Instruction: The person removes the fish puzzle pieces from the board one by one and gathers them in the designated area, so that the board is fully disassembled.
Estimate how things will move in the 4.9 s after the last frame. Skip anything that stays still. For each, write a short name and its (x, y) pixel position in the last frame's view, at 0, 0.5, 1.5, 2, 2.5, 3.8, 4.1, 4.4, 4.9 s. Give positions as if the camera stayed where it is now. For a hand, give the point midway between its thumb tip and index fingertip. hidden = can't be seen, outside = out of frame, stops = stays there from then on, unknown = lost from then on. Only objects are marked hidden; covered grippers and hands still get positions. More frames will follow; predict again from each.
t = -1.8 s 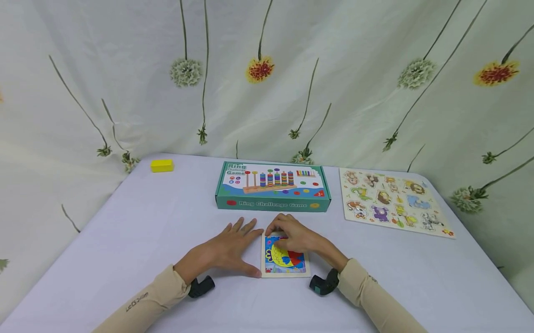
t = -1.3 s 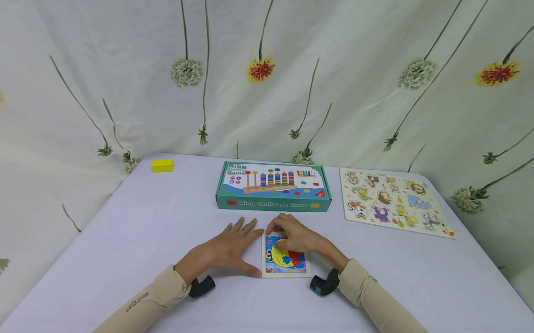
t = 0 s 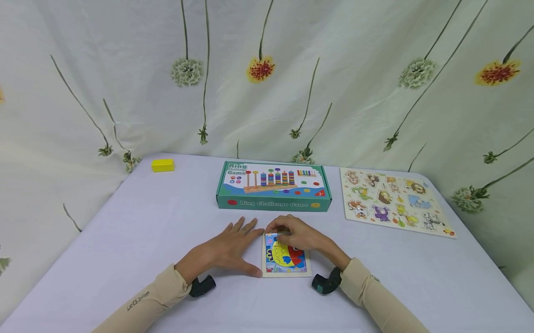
blue corner puzzle piece with pink spot: (272, 238) (271, 238) (278, 237) (297, 235) (311, 238) (322, 242) (322, 242) (322, 242) hidden
right hand: (261, 235) (261, 233) (268, 231) (289, 229) (304, 233) (315, 235) (315, 234) (311, 228) (285, 229)

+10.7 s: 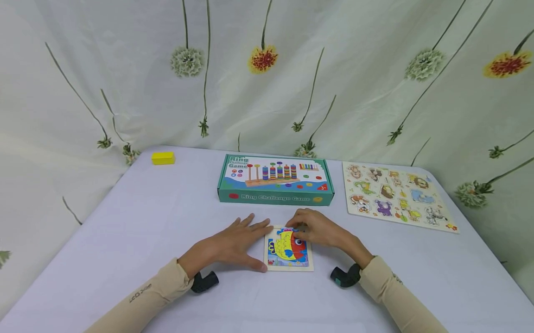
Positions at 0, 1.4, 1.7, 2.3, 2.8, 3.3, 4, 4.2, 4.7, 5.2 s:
yellow, red and blue edge puzzle piece: (286, 233) (285, 232) (285, 232) (303, 228) (327, 230) (345, 232) (343, 236) stops
right hand: (278, 232) (278, 231) (278, 230) (298, 226) (321, 229) (339, 231) stops

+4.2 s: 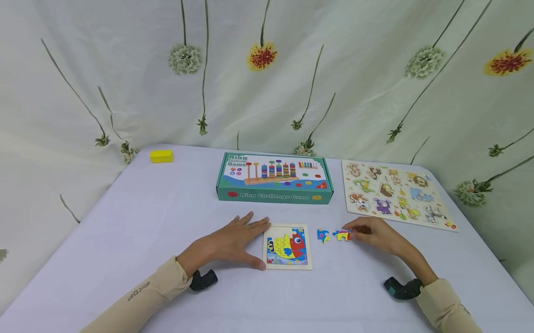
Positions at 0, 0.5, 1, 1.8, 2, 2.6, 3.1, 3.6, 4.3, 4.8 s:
right hand: (337, 232) (336, 233) (336, 232) (333, 227) (323, 222) (290, 226) (279, 232) (282, 238) stops

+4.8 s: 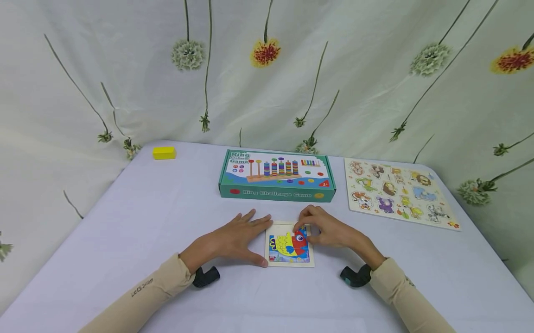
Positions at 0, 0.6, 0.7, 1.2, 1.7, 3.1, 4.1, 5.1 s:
blue corner puzzle piece with fish eye: (300, 231) (300, 230) (300, 231) (299, 229) (299, 230) (311, 224) (339, 226) (360, 231)
right hand: (289, 236) (288, 231) (288, 230) (287, 231) (287, 230) (301, 225) (331, 226) (352, 230)

